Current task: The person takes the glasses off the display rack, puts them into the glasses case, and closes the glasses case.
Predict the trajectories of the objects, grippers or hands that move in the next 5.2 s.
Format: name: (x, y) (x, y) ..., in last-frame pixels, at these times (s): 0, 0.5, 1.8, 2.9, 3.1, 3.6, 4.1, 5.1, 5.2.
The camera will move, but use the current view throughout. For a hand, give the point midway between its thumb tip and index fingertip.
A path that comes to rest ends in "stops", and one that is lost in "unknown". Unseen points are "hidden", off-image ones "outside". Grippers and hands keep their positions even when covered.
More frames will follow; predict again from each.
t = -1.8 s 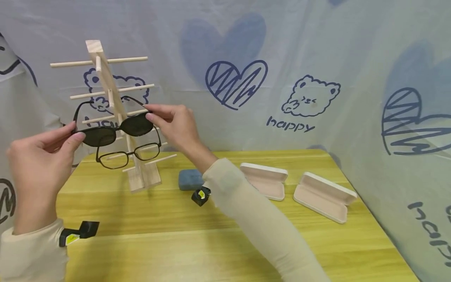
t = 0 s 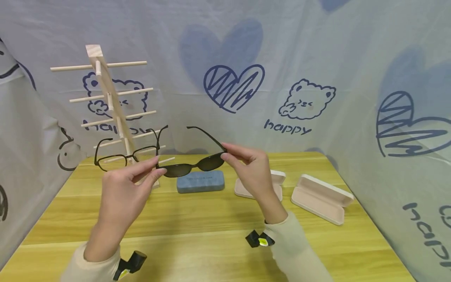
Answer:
black sunglasses: (194, 166) (208, 172) (208, 177) (207, 180) (207, 180) (209, 181) (218, 182) (232, 184) (236, 184)
left hand: (164, 163) (180, 168) (181, 167) (182, 171) (183, 173) (185, 174) (196, 173) (208, 176) (211, 176)
right hand: (221, 150) (233, 158) (232, 169) (230, 170) (231, 168) (233, 170) (241, 170) (253, 175) (256, 176)

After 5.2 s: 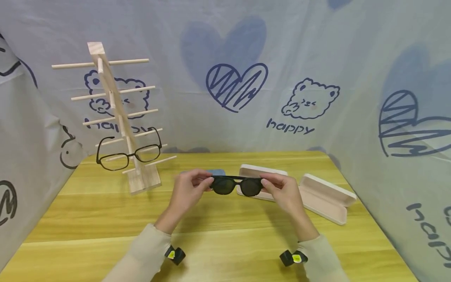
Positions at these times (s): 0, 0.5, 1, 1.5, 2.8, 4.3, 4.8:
black sunglasses: (237, 184) (250, 186) (259, 186) stops
left hand: (213, 176) (226, 176) (237, 176) (240, 178) (241, 177) (241, 180) (240, 175)
right hand: (258, 176) (267, 178) (274, 180) stops

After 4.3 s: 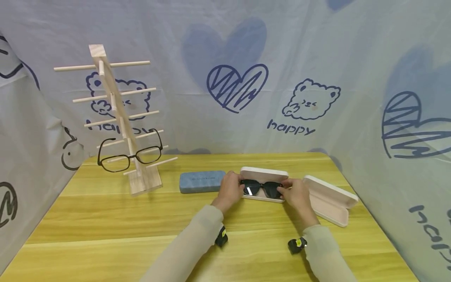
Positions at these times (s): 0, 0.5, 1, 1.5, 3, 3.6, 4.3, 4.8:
white glasses case: (264, 185) (264, 185) (263, 185) (262, 185) (261, 188) (260, 185) (257, 177) (258, 177)
left hand: (242, 180) (241, 176) (240, 164) (242, 166) (240, 184) (241, 182) (240, 176) (240, 177)
right hand: (275, 183) (277, 184) (284, 169) (280, 171) (277, 187) (275, 183) (273, 175) (273, 176)

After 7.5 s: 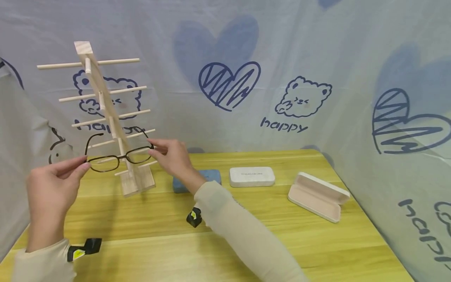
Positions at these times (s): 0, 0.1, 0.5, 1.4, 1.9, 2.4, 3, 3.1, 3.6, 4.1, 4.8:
black-framed clear glasses: (122, 157) (122, 157) (127, 154) (156, 162) (179, 165) (200, 167) (206, 170) (206, 170) (211, 171) (213, 172) (219, 175)
left hand: (94, 159) (93, 158) (97, 157) (124, 162) (151, 164) (174, 165) (181, 167) (182, 168) (186, 169) (189, 170) (194, 173)
right hand: (150, 145) (149, 144) (153, 141) (182, 151) (205, 154) (223, 159) (227, 163) (227, 164) (231, 164) (234, 165) (238, 167)

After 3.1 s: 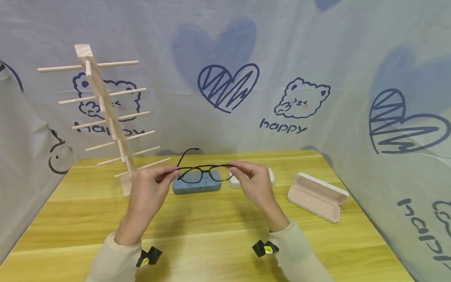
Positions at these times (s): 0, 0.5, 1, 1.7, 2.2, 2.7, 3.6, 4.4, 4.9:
black-framed clear glasses: (206, 172) (210, 172) (213, 174) (219, 177) (221, 178) (225, 180) (250, 186) (287, 194) (307, 197)
left hand: (181, 169) (186, 171) (189, 172) (194, 174) (198, 176) (202, 178) (226, 180) (262, 184) (281, 186)
right hand: (227, 165) (230, 165) (233, 166) (237, 168) (241, 169) (244, 170) (267, 178) (301, 192) (322, 195)

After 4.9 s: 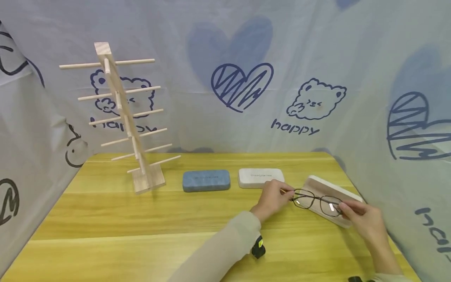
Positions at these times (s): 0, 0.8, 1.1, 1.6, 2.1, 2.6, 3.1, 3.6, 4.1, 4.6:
black-framed clear glasses: (317, 201) (327, 205) stops
left hand: (290, 188) (299, 190) (300, 190) (301, 189) (301, 190) (298, 182) (305, 172) (306, 177) (305, 181) (303, 189)
right hand: (333, 199) (341, 206) (343, 206) (342, 207) (341, 206) (346, 203) (357, 192) (352, 195) (350, 201) (348, 209)

